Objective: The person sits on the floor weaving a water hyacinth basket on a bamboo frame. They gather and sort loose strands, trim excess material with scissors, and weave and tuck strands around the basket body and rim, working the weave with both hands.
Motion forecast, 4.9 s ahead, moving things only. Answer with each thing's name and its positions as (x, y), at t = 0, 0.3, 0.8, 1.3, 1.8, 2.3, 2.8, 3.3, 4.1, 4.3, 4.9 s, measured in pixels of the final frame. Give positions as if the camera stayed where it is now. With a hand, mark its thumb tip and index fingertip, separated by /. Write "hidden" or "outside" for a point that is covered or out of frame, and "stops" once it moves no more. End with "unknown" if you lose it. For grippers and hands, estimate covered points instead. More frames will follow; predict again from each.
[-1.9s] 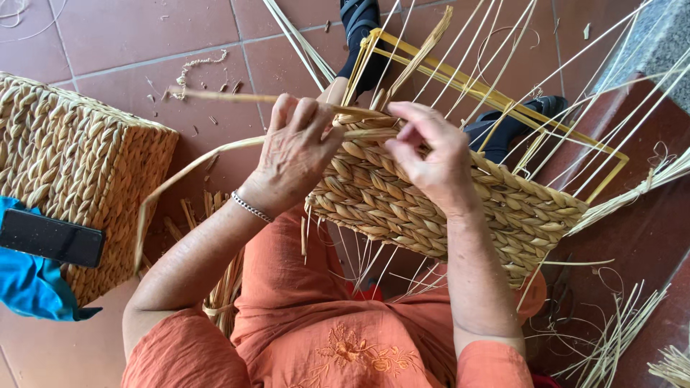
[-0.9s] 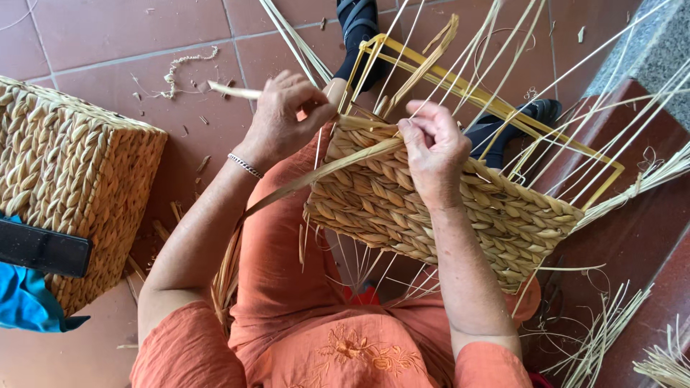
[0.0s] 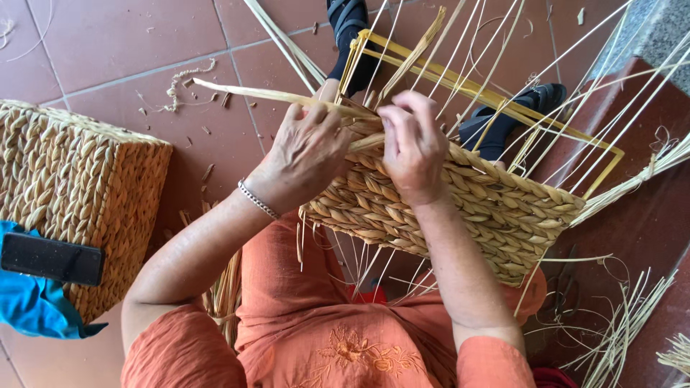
partly woven water hyacinth basket on yellow frame: (442, 196) (440, 193) (440, 191) (440, 190) (439, 190) (438, 189) (435, 184) stops
left hand: (341, 158)/(344, 136) (335, 107)/(332, 100) (382, 90)/(365, 75) (333, 100)/(340, 107) (332, 111)/(334, 54) (327, 137)/(329, 93) (357, 133)/(354, 84) (336, 70)/(341, 63) (354, 74)/(358, 76) (358, 79)/(357, 80) (325, 76)/(321, 93)
right hand: (384, 109)/(387, 109) (380, 134)/(380, 116) (387, 120)/(388, 116) (385, 108)/(383, 102) (369, 117)/(368, 110) (374, 108)/(380, 104) (369, 110)/(362, 100) (359, 116)/(360, 87) (366, 95)/(370, 82) (370, 93)/(374, 81) (369, 93)/(395, 66)

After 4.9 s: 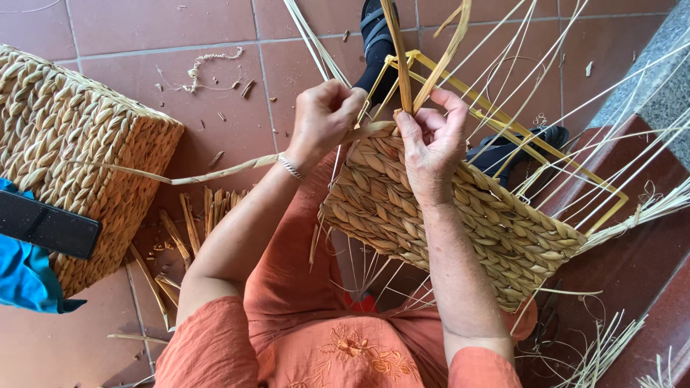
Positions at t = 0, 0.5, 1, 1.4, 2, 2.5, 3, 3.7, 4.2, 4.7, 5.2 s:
left hand: (361, 92)/(353, 107) (378, 104)/(381, 91) (383, 101)/(401, 81) (359, 81)/(374, 69) (355, 87)/(359, 89) (329, 69)/(323, 63) (277, 17)/(304, 27) (380, 184)/(396, 161) (352, 105)/(345, 95) (353, 102)/(345, 107) (339, 179)/(331, 179)
right hand: (401, 115)/(431, 95) (398, 113)/(416, 101) (368, 118)/(386, 120) (415, 137)/(422, 126) (402, 149)/(405, 133) (383, 141)/(384, 133) (387, 144)/(389, 130) (417, 153)/(412, 154) (419, 147)/(421, 152) stops

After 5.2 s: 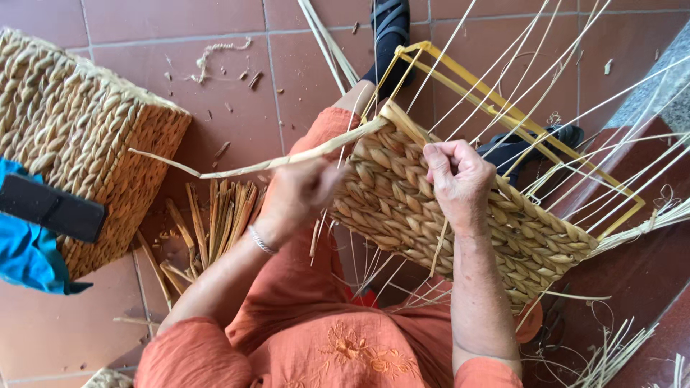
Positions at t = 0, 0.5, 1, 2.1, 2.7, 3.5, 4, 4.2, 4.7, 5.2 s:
partly woven water hyacinth basket on yellow frame: (457, 203) (459, 201) (457, 203) (460, 198) (458, 207) (425, 201) (406, 202) (406, 205) (380, 200) (376, 187)
left hand: (346, 174)/(338, 173) (382, 111)/(385, 101) (374, 93)/(375, 91) (401, 80)/(406, 105) (388, 104)/(387, 107) (368, 110)/(373, 123) (334, 108)/(337, 120) (313, 134)/(325, 137) (313, 138)/(323, 140) (304, 144)/(307, 133)
right hand: (430, 146)/(429, 153) (432, 145)/(432, 151) (429, 151)/(429, 155) (419, 82)/(431, 89) (417, 119)/(428, 107) (550, 232)/(555, 239) (537, 226)/(542, 230) (534, 226)/(541, 225) (528, 233)/(538, 236) (526, 229)/(526, 233)

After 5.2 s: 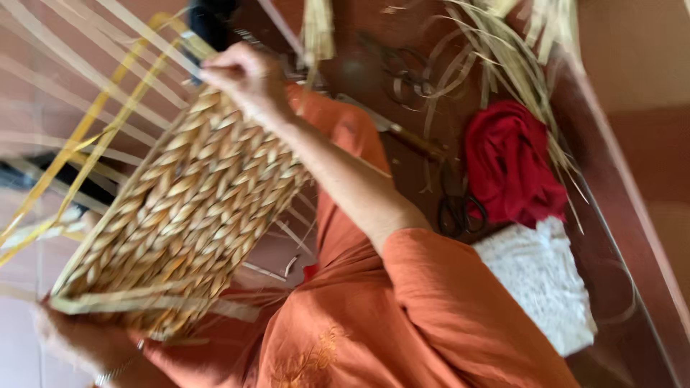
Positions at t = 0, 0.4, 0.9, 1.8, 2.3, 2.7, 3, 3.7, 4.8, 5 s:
partly woven water hyacinth basket on yellow frame: (172, 199) (217, 145) (193, 83) (230, 60) (182, 134) (182, 134) (182, 134) (156, 141) stops
long dried water hyacinth strand: hidden hidden hidden (184, 337) (101, 284) (176, 184) (191, 144) (45, 252) (65, 195) (56, 161)
left hand: (51, 294)/(54, 282) (85, 253)/(94, 237) (51, 201)/(12, 213) (177, 327)/(171, 334) (120, 298)/(100, 307) (173, 254)/(165, 251) (143, 266)/(141, 265) (66, 290)/(56, 289) (94, 214)/(105, 220) (84, 225)/(91, 221)
right hand: (195, 62)/(205, 61) (229, 9)/outside outside outside (130, 156)/(115, 158) outside outside (5, 178)/(4, 176) (10, 191)/(19, 184) outside/(8, 123)

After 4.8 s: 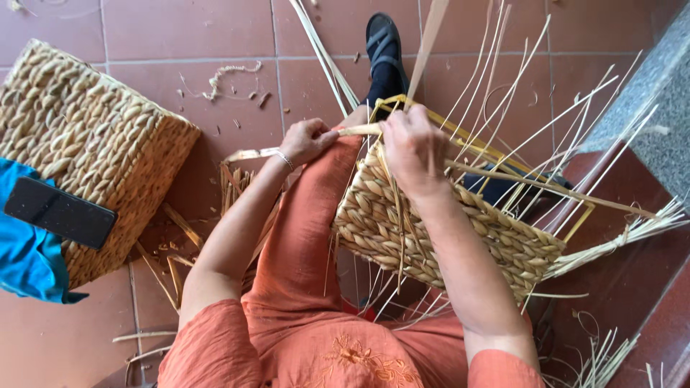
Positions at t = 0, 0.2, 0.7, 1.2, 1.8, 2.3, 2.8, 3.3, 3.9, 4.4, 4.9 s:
long dried water hyacinth strand: (367, 129) (405, 135) (480, 142) (505, 200) (481, 207) (481, 224) (472, 219) (480, 224) (470, 206) (451, 194) (479, 236)
left hand: (337, 134)/(326, 136) (334, 136)/(330, 132) (360, 136)/(364, 133) (350, 136)/(351, 133) (360, 139)/(366, 131) (374, 157)/(398, 143) (390, 142)/(384, 142) (391, 170)/(396, 152) (387, 166)/(399, 147) (391, 138)/(390, 139) (381, 163)/(384, 149)
right hand: (388, 118)/(395, 124) (446, 125)/(454, 132) (585, 152)/(585, 152) (685, 292)/(681, 291) (608, 275)/(599, 278) (466, 203)/(450, 194) (409, 199)/(409, 191) (430, 151)/(436, 150) (460, 169)/(452, 172) (449, 180)/(449, 175) (403, 160)/(414, 160)

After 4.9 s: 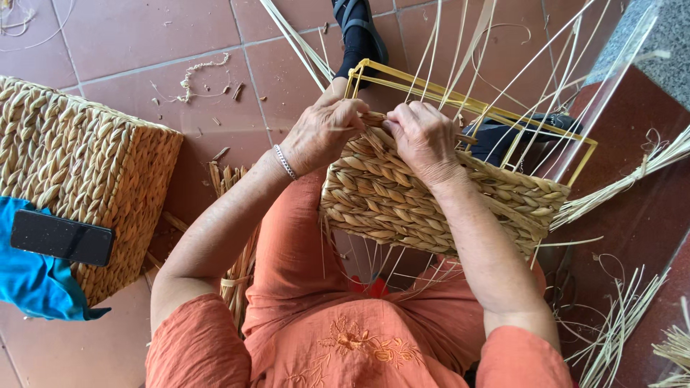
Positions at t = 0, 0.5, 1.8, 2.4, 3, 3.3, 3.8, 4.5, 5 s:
long dried water hyacinth strand: (474, 189) (493, 205) hidden hidden hidden hidden hidden hidden hidden
left hand: (360, 129)/(359, 114) (373, 105)/(374, 52) (372, 94)/(365, 84) (400, 119)/(395, 113) (381, 144)/(374, 138) (384, 144)/(375, 137) (379, 147)/(375, 142) (394, 109)/(391, 104) (398, 112)/(393, 104)
right hand: (385, 122)/(395, 120) (411, 137)/(426, 132) (405, 107)/(402, 98) (402, 125)/(398, 83) (425, 114)/(438, 126) (461, 151)/(490, 148) (393, 125)/(416, 118) (422, 145)/(434, 145) (435, 143)/(428, 133)

